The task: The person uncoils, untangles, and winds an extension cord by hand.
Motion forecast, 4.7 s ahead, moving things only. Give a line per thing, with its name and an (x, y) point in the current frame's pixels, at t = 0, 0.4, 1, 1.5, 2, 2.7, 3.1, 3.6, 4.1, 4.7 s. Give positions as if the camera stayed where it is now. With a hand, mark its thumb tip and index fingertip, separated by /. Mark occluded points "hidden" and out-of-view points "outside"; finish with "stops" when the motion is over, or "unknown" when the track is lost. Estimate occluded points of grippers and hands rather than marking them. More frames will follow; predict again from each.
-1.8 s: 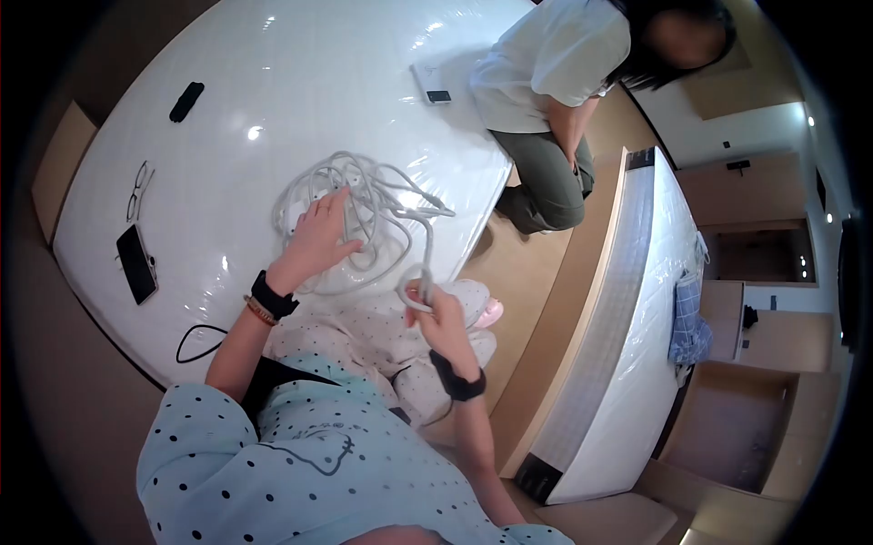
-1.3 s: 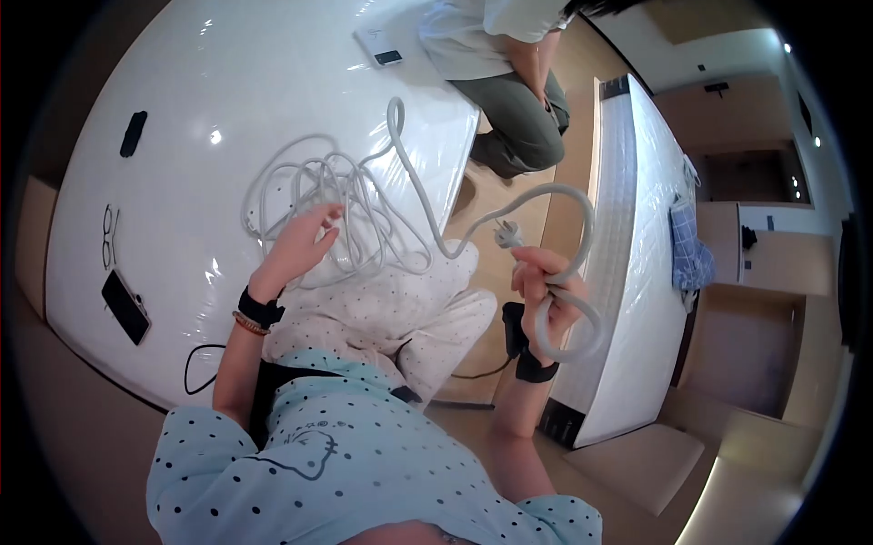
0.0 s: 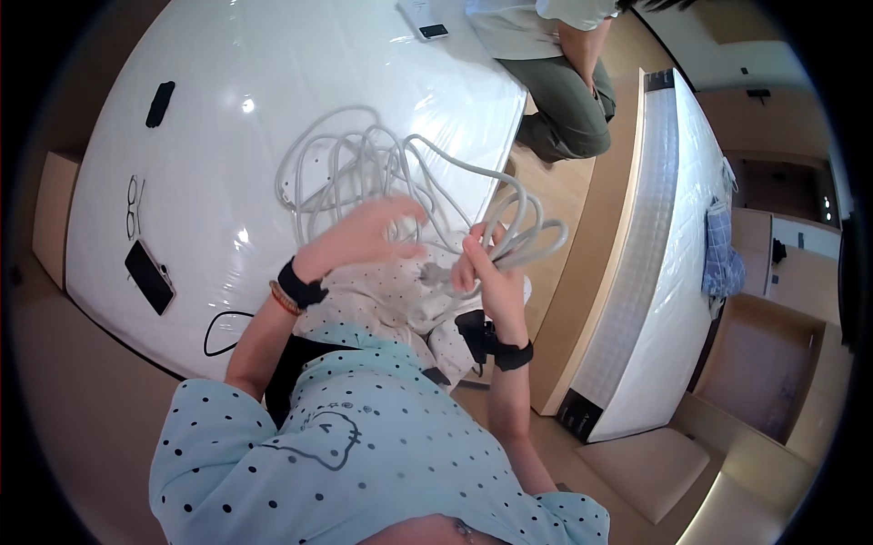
grey extension cord with white power strip: (402, 204) (455, 225) (451, 225) (428, 225) (335, 206) (391, 202) (383, 208) (376, 228) (379, 260) (306, 229)
left hand: (415, 253)/(423, 201) (455, 213)/(477, 186) (454, 248)/(479, 226) (455, 280)/(464, 239) (333, 207)/(321, 212) (420, 279)/(420, 255) (410, 268)/(413, 246) (395, 302)/(388, 280) (404, 287)/(409, 258) (307, 217)/(309, 227)
right hand: (469, 240)/(467, 241) (506, 264)/(523, 273) (459, 236)/(475, 222) (401, 254)/(428, 215) (438, 253)/(419, 264) (409, 253)/(412, 247) (405, 270)/(437, 214) (409, 311)/(423, 223) (409, 346)/(412, 289) (423, 248)/(450, 211)

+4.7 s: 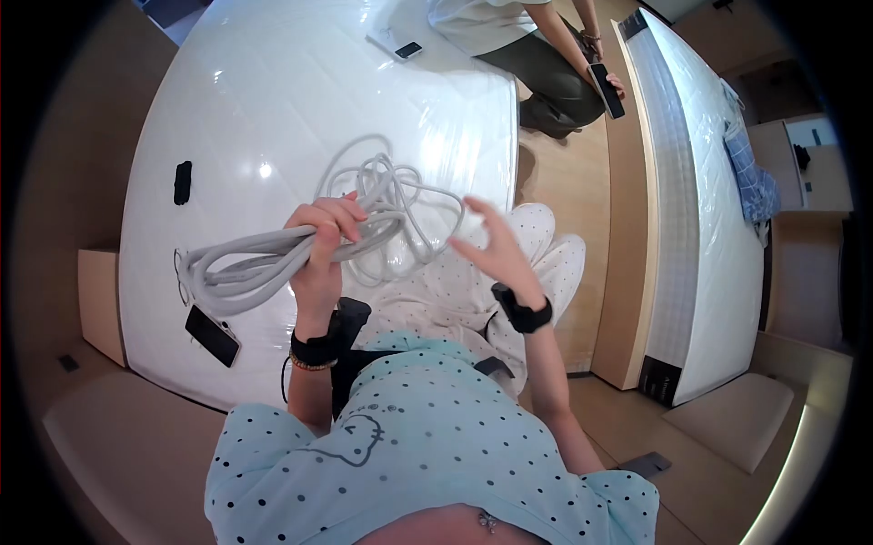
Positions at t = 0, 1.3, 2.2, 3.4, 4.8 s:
grey extension cord with white power strip: (334, 236) (419, 235) (449, 235) (465, 264) (367, 211)
left hand: (331, 224)/(337, 234) (419, 254)/(437, 219) (474, 265)/(473, 238) (486, 303)/(490, 271) (410, 225)/(396, 213)
right hand: (452, 241)/(468, 201) (481, 267)/(490, 264) (475, 280)/(477, 235) (470, 299)/(488, 254) (433, 254)/(436, 250)

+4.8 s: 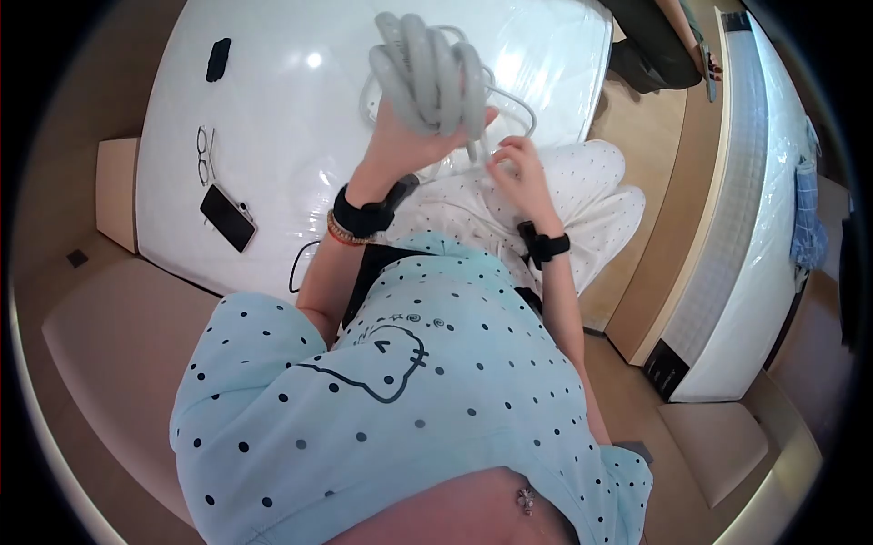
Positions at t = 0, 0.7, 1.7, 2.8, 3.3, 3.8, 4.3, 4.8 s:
grey extension cord with white power strip: (430, 95) (504, 105) (538, 131) (530, 167) (363, 91) (352, 80) (531, 126) (553, 148)
left hand: (484, 116)/(471, 99) (508, 140)/(510, 118) (537, 170)/(550, 134) (533, 194)/(549, 154) (389, 64)/(360, 66) (384, 64)/(367, 63) (549, 188)/(549, 135) (559, 209)/(556, 170)
right hand: (492, 163)/(497, 159) (640, 182)/(610, 156) (546, 186)/(587, 98) (500, 229)/(530, 108) (451, 168)/(454, 148) (537, 152)/(529, 161) (618, 141)/(609, 134) (629, 171)/(598, 82)

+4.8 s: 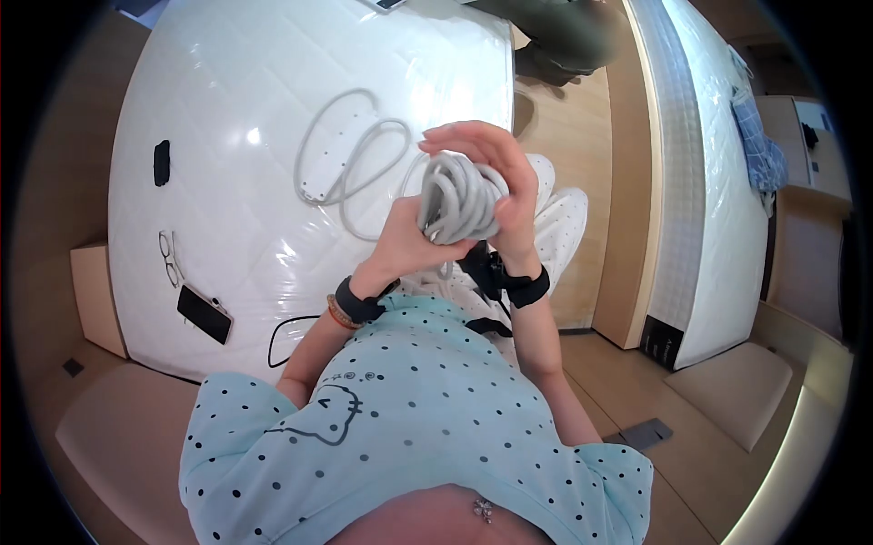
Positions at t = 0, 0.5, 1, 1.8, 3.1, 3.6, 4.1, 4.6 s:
grey extension cord with white power strip: (443, 195) (418, 190) (295, 198) (378, 165) (404, 173) (359, 172) (296, 195) (304, 201)
left hand: (473, 244)/(464, 208) (441, 224)/(431, 182) (300, 202)/(279, 182) (409, 200)/(397, 181) (448, 233)/(450, 174) (412, 220)/(409, 177) (301, 211)/(288, 171) (294, 236)/(292, 193)
right hand: (495, 202)/(461, 122) (398, 233)/(404, 144) (420, 190)/(434, 170) (424, 184)/(419, 189) (421, 220)/(419, 133) (432, 210)/(434, 121) (397, 204)/(391, 165) (423, 128)/(401, 143)

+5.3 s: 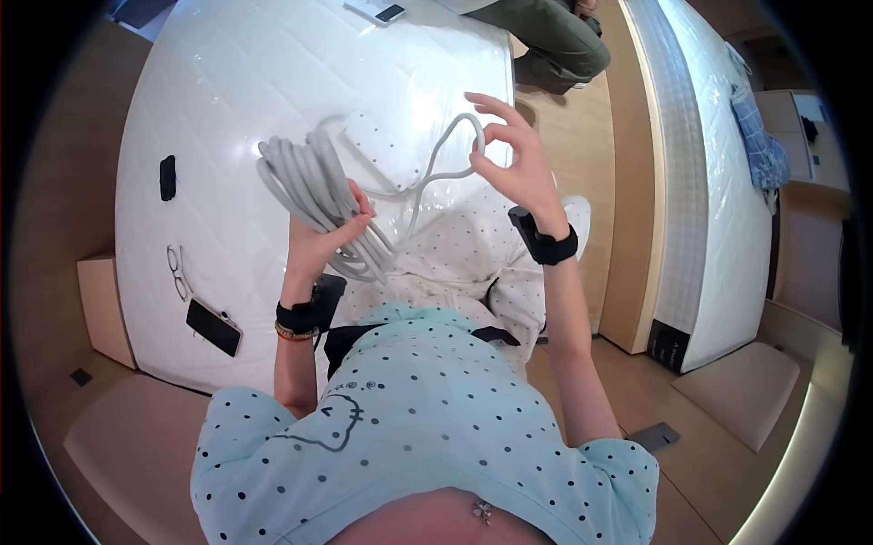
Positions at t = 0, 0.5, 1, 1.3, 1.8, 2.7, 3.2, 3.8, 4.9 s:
grey extension cord with white power strip: (341, 198) (385, 174) (400, 179) (394, 185) (421, 187) (288, 208) (296, 230) (283, 233) (236, 209)
left hand: (366, 221)/(358, 194) (406, 208)/(399, 165) (428, 219)/(418, 189) (443, 227)/(428, 171) (442, 246)/(437, 193) (313, 229)/(304, 186) (274, 258)/(270, 203) (225, 261)/(230, 205) (248, 185)/(216, 163)
right hand: (476, 154)/(486, 155) (457, 191)/(465, 188) (448, 192)/(462, 149) (425, 211)/(440, 120) (408, 220)/(405, 143) (419, 184)/(405, 161) (383, 203)/(379, 197) (416, 209)/(416, 209) (475, 204)/(470, 193)

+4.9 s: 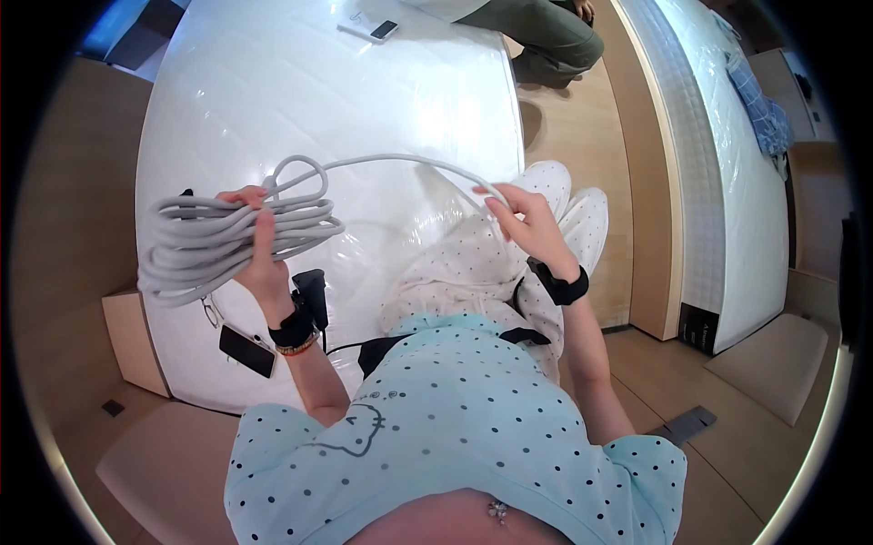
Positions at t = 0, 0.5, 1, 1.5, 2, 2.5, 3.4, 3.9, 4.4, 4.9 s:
grey extension cord with white power strip: (259, 234) (398, 212) (397, 201) (402, 200) (418, 192) (417, 181) (420, 181) (421, 180) (421, 167) (465, 163)
left hand: (269, 211)/(236, 193) (407, 240)/(400, 219) (418, 222)/(413, 192) (413, 216)/(410, 183) (420, 189)/(417, 177) (421, 165)/(407, 170) (388, 208)/(385, 204) (397, 177)/(387, 185) (382, 174)/(377, 186) (479, 219)/(471, 212)
right hand: (487, 207)/(481, 197) (468, 231)/(449, 217) (479, 216)/(466, 162) (463, 220)/(454, 190) (440, 190)/(438, 171) (411, 196)/(451, 164) (460, 194)/(461, 180) (462, 197)/(463, 182) (455, 196)/(459, 157) (513, 183)/(530, 166)

